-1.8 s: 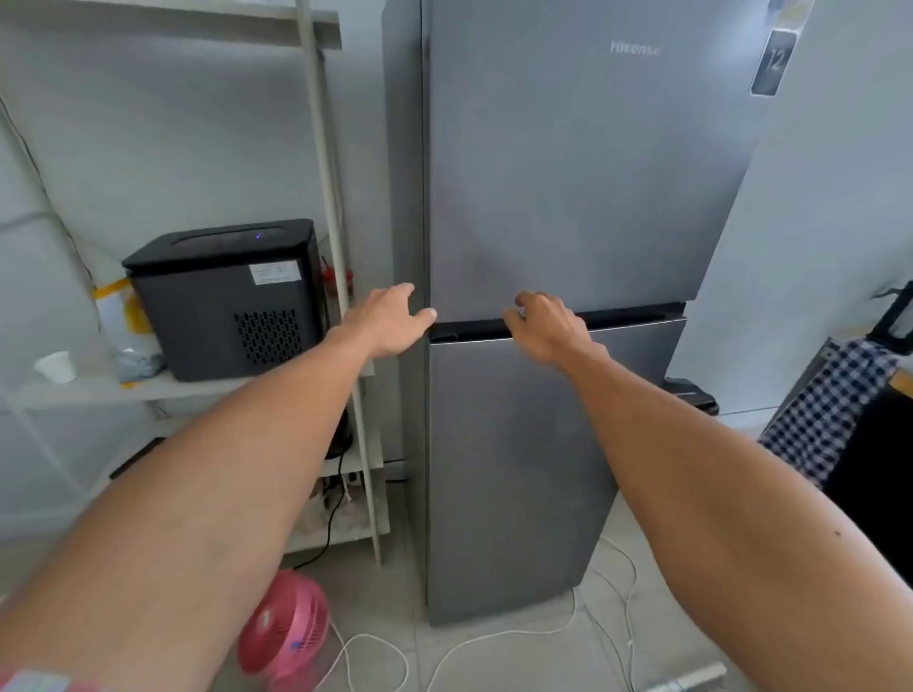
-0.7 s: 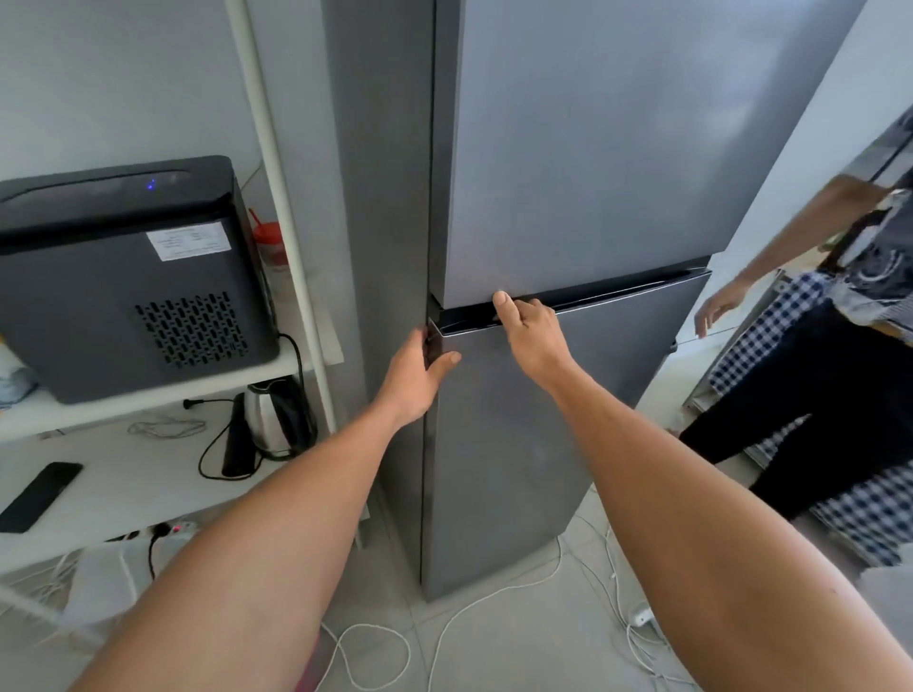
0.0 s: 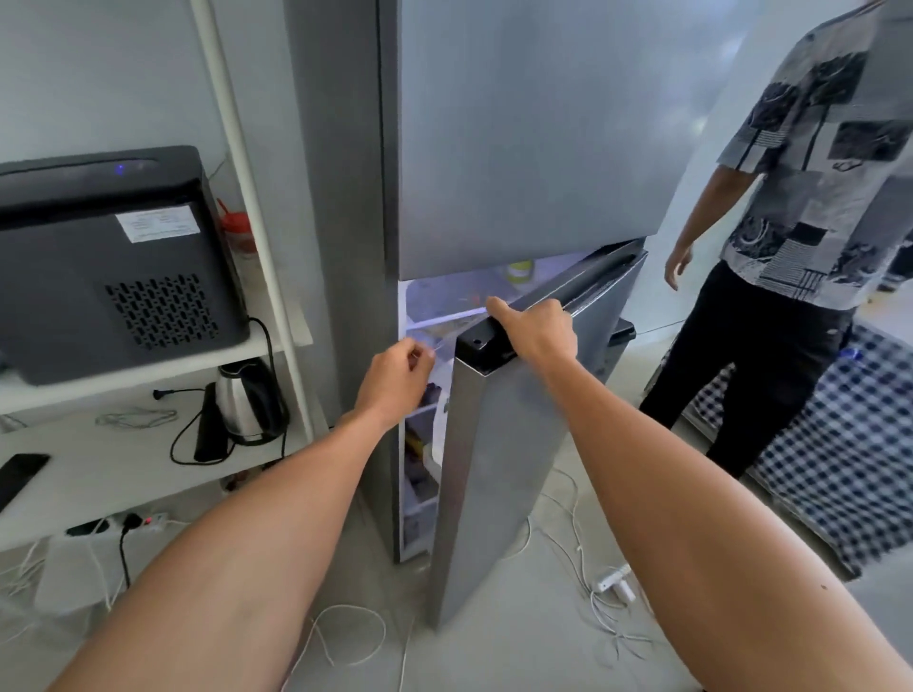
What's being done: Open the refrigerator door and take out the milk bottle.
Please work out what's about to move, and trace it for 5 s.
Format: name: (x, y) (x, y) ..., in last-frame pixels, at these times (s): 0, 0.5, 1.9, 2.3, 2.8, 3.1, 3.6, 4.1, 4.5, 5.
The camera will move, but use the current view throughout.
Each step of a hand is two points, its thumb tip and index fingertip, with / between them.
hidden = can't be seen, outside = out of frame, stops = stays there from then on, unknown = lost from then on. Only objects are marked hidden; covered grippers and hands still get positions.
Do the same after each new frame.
grey lower refrigerator door: (516, 435) (650, 509) (711, 439) (712, 440) (734, 471) (708, 498) (561, 511) (487, 469) (502, 432) (521, 415)
white plastic milk bottle: hidden hidden (693, 525) (671, 519) (648, 503) (593, 485) (462, 434) (388, 391) (367, 372) (379, 365)
blue bottle cap: hidden hidden (704, 468) (641, 468) (637, 428) (598, 403) (470, 353) (382, 309) (358, 287) (369, 281)
left hand: (431, 348)/(427, 369) (574, 426)/(571, 418) (684, 472)/(706, 508) (637, 449)/(647, 472) (618, 428)/(630, 475) (574, 408)/(584, 450) (443, 362)/(446, 389) (355, 317)/(371, 352) (338, 303)/(343, 339) (351, 299)/(348, 336)
right hand: (489, 298)/(515, 333) (657, 373)/(687, 393) (858, 388)/(870, 411) (860, 388)/(874, 412) (854, 388)/(863, 416) (801, 399)/(803, 413) (613, 395)/(622, 395) (470, 350)/(476, 354) (441, 342)/(450, 297) (447, 349)/(441, 293)

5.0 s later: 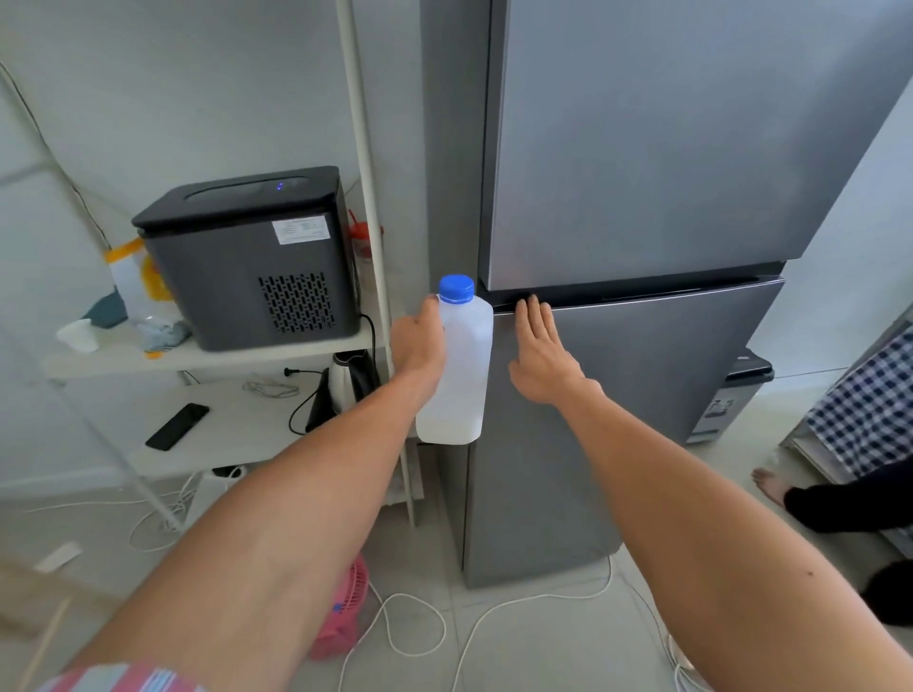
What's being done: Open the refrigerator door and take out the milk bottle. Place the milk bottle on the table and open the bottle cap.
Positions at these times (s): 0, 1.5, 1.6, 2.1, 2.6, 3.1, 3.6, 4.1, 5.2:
grey lower refrigerator door: (588, 435) (548, 415) (548, 415) (548, 415) hidden hidden hidden hidden hidden
white plastic milk bottle: (456, 367) (703, 443) (737, 470) outside hidden hidden hidden hidden hidden
blue bottle cap: (456, 287) (762, 354) (811, 382) outside hidden hidden hidden hidden hidden
left hand: (438, 302)/(432, 336) (726, 352)/(692, 389) (768, 380)/(731, 414) outside unknown
right hand: (527, 360)/(527, 304) (750, 469)/(699, 479) (791, 505)/(729, 509) outside unknown

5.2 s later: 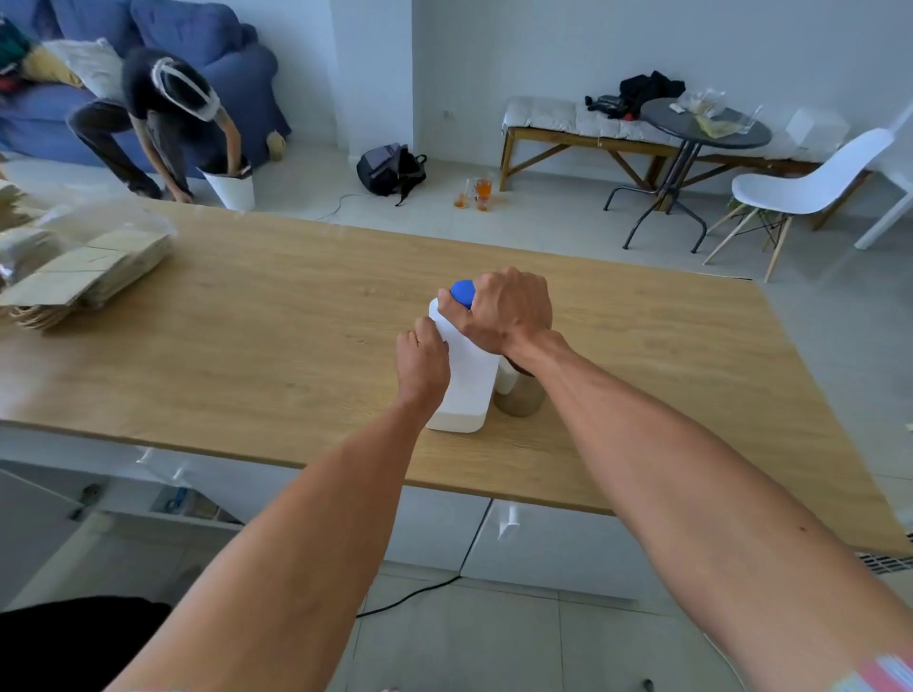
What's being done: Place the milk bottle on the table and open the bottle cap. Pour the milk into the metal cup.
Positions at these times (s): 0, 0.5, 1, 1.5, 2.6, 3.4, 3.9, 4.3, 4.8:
white plastic milk bottle: (462, 371) (465, 370) (464, 370) (466, 366) (466, 362) (467, 366) (450, 372) (445, 387) (446, 396)
blue bottle cap: (465, 293) (467, 296) (467, 293) (518, 301) (522, 438) stops
left hand: (425, 335)/(426, 349) (425, 337)/(426, 353) (422, 332)/(430, 353) (422, 333)/(430, 352) (427, 333)/(427, 351) (429, 325)/(429, 355) (454, 288)/(440, 323) (478, 311)/(460, 336) (488, 328)/(472, 351)
right hand: (443, 290)/(493, 315) (450, 303)/(484, 293) (436, 294)/(490, 291) (506, 326)/(518, 289) (583, 363)/(577, 357) (550, 397)/(541, 405) stops

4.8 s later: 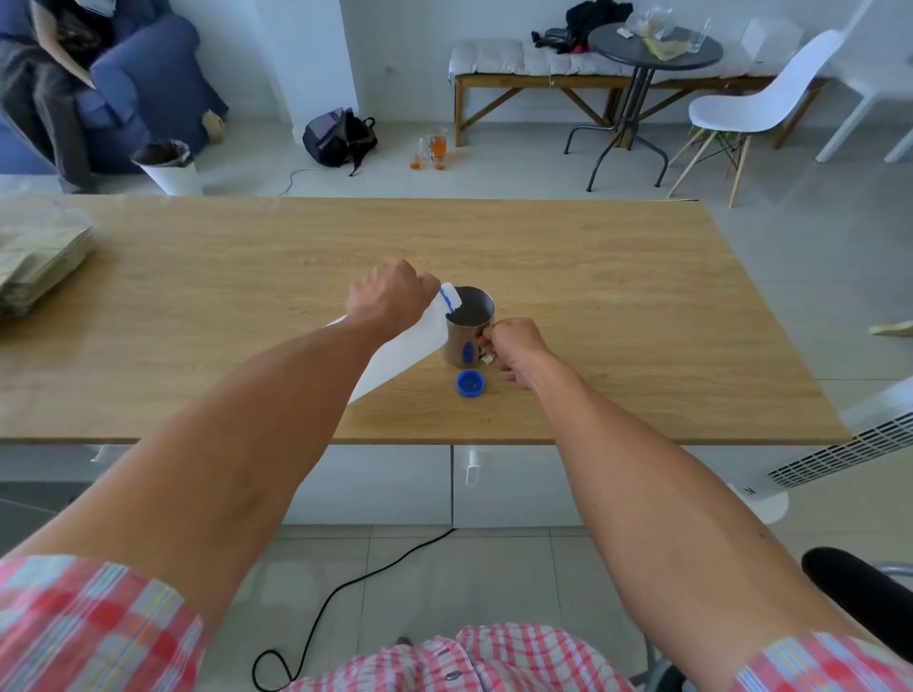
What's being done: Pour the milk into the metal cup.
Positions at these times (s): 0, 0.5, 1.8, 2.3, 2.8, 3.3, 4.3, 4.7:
white plastic milk bottle: (381, 350) (369, 347) (370, 337) stops
left hand: (415, 276)/(401, 302) (422, 277)/(409, 305) (429, 272)/(414, 294) stops

